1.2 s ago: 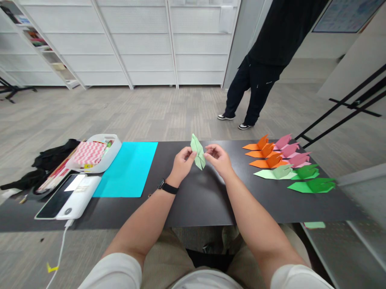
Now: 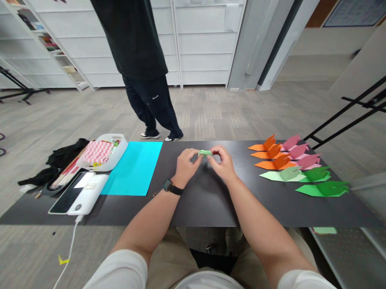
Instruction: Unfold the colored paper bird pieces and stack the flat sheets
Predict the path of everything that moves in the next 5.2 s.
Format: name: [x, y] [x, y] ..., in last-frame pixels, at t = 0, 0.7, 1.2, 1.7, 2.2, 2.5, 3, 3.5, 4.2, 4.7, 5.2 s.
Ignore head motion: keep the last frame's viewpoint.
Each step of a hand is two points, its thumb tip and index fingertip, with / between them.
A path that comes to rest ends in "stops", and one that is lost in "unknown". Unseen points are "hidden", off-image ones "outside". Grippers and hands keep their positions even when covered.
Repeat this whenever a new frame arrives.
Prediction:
left hand: [202, 155]/[202, 155] [206, 160]/[206, 159] [202, 156]/[204, 157] [203, 158]/[205, 158] [204, 161]/[205, 160] [203, 157]/[203, 157] [203, 153]/[197, 147] [198, 150]/[199, 151] [203, 155]/[201, 153] [195, 148]/[196, 147] [192, 150]/[191, 151]
right hand: [209, 156]/[209, 155] [211, 155]/[209, 154] [210, 156]/[209, 150] [211, 155]/[209, 150] [214, 155]/[208, 148] [214, 154]/[211, 153] [210, 155]/[210, 146] [211, 155]/[211, 156] [211, 155]/[209, 149] [216, 151]/[214, 153] [222, 148]/[222, 149]

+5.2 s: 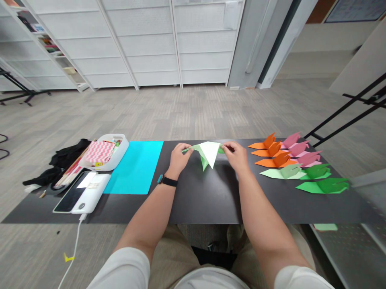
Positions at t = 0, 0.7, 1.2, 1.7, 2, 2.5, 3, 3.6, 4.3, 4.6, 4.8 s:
light green origami paper: [208, 153] [207, 154] [202, 153] [201, 156] [205, 157] [203, 156] [204, 155] [206, 164] [208, 175] [212, 178] [214, 180]
left hand: [193, 149]/[192, 150] [199, 155]/[199, 148] [189, 146]/[191, 143] [183, 143]/[183, 139] [186, 144]/[184, 139] [186, 145]/[182, 138] [179, 144]/[177, 141] [181, 142]/[178, 139] [212, 174]/[208, 160] [215, 190]/[210, 167] [211, 192]/[209, 168]
right hand: [222, 146]/[222, 148] [218, 150]/[216, 148] [213, 154]/[213, 147] [220, 151]/[220, 144] [223, 145]/[224, 142] [209, 160]/[216, 151] [221, 153]/[220, 151] unknown

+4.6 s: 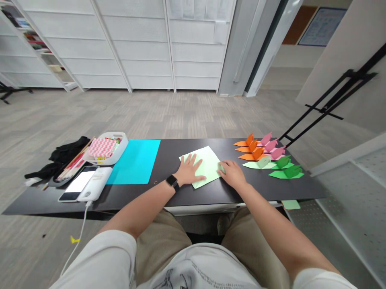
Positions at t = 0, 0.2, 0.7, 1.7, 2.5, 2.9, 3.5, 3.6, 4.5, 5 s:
light green origami paper: [203, 165] [205, 166] [202, 165] [139, 169] [135, 164] stops
light green origami paper: [260, 164] [260, 164] [260, 164] [260, 164] [260, 164] [260, 164] [251, 171] [239, 172] [204, 179] [206, 167]
left hand: [206, 178]/[202, 160] [203, 179]/[202, 161] [207, 185]/[203, 177] [133, 175]/[126, 178] [148, 173]/[142, 164] [155, 160]/[152, 153] [207, 168]/[208, 164] [210, 168]/[210, 163] [207, 171]/[205, 165] [208, 173]/[204, 166]
right hand: [218, 171]/[218, 165] [220, 171]/[220, 162] [215, 163]/[216, 156] [241, 175]/[240, 167] [260, 178]/[258, 172] [275, 174]/[280, 172] [263, 165]/[261, 167] [253, 166]/[252, 169] [213, 169]/[212, 169] [216, 169]/[213, 167]

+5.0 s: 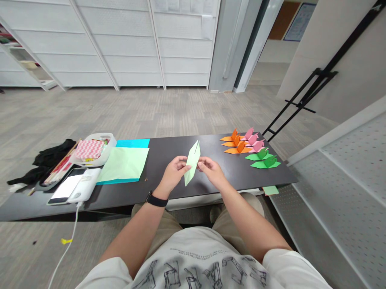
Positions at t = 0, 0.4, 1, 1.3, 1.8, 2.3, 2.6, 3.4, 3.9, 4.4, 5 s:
light green origami paper: [192, 162] [193, 160] [194, 163] [192, 166] [199, 160] [199, 160] [196, 162] [195, 166] [200, 165] [203, 172] [200, 169]
left hand: [192, 167]/[189, 161] [191, 165]/[190, 163] [191, 167]/[190, 167] [189, 166]/[187, 163] [194, 173]/[191, 172] [189, 170]/[187, 165] [190, 168]/[187, 166] [189, 168]/[190, 169] [193, 172]/[192, 169] [195, 177]/[195, 176] [193, 172]/[194, 173]
right hand: [198, 163]/[197, 161] [194, 166]/[195, 164] [196, 166]/[199, 160] [195, 166]/[196, 165] [200, 162]/[202, 163] [202, 162]/[204, 163] [197, 166]/[199, 167] [199, 167]/[200, 168] [197, 169]/[197, 169] [200, 172]/[200, 168] [200, 171]/[200, 166]

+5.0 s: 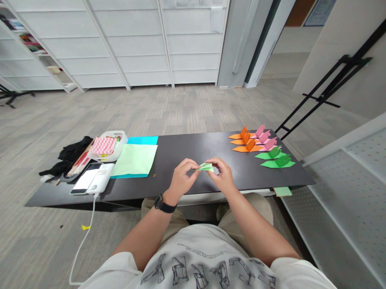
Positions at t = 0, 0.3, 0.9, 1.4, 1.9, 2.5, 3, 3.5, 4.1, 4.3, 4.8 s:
left hand: [200, 169]/[200, 170] [199, 169]/[199, 171] [200, 173]/[201, 174] [200, 171]/[198, 165] [198, 168]/[194, 168] [198, 170]/[195, 164] [196, 170]/[194, 170] [196, 170]/[194, 166] [184, 167]/[185, 163] [182, 163]/[183, 167] [182, 168]/[179, 173]
right hand: [207, 168]/[206, 163] [207, 169]/[206, 164] [211, 169]/[204, 165] [209, 168]/[207, 165] [205, 170]/[207, 163] [209, 169]/[203, 168] [210, 166]/[204, 163] [212, 162]/[210, 165] [218, 161]/[216, 158] [216, 163]/[215, 157] [219, 154]/[224, 162]

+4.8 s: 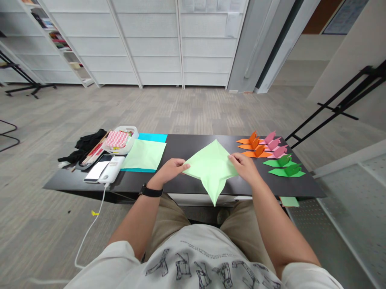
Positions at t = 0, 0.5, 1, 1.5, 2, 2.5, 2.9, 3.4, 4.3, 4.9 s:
light green origami paper: [213, 168] [209, 162] [200, 160] [199, 165] [201, 164] [170, 146] [143, 153] [144, 155] [147, 154] [147, 154]
orange paper bird: [258, 153] [258, 153] [258, 153] [258, 153] [258, 153] [258, 153] [258, 153] [258, 153] [258, 153] [213, 168]
left hand: [191, 166]/[187, 172] [187, 162]/[188, 156] [175, 152]/[183, 148] [202, 172]/[201, 160] [205, 182]/[204, 179] [154, 152]/[154, 155] [137, 162]/[134, 166] [160, 164]/[155, 157] [196, 166]/[198, 160] [210, 163]/[209, 161]
right hand: [228, 156]/[232, 165] [227, 148]/[230, 156] [213, 172]/[210, 173] [209, 170]/[205, 161] [222, 160]/[219, 153] [230, 157]/[229, 153] [228, 157]/[229, 153] [227, 158]/[228, 153] [259, 156]/[259, 151] [226, 161]/[221, 158]

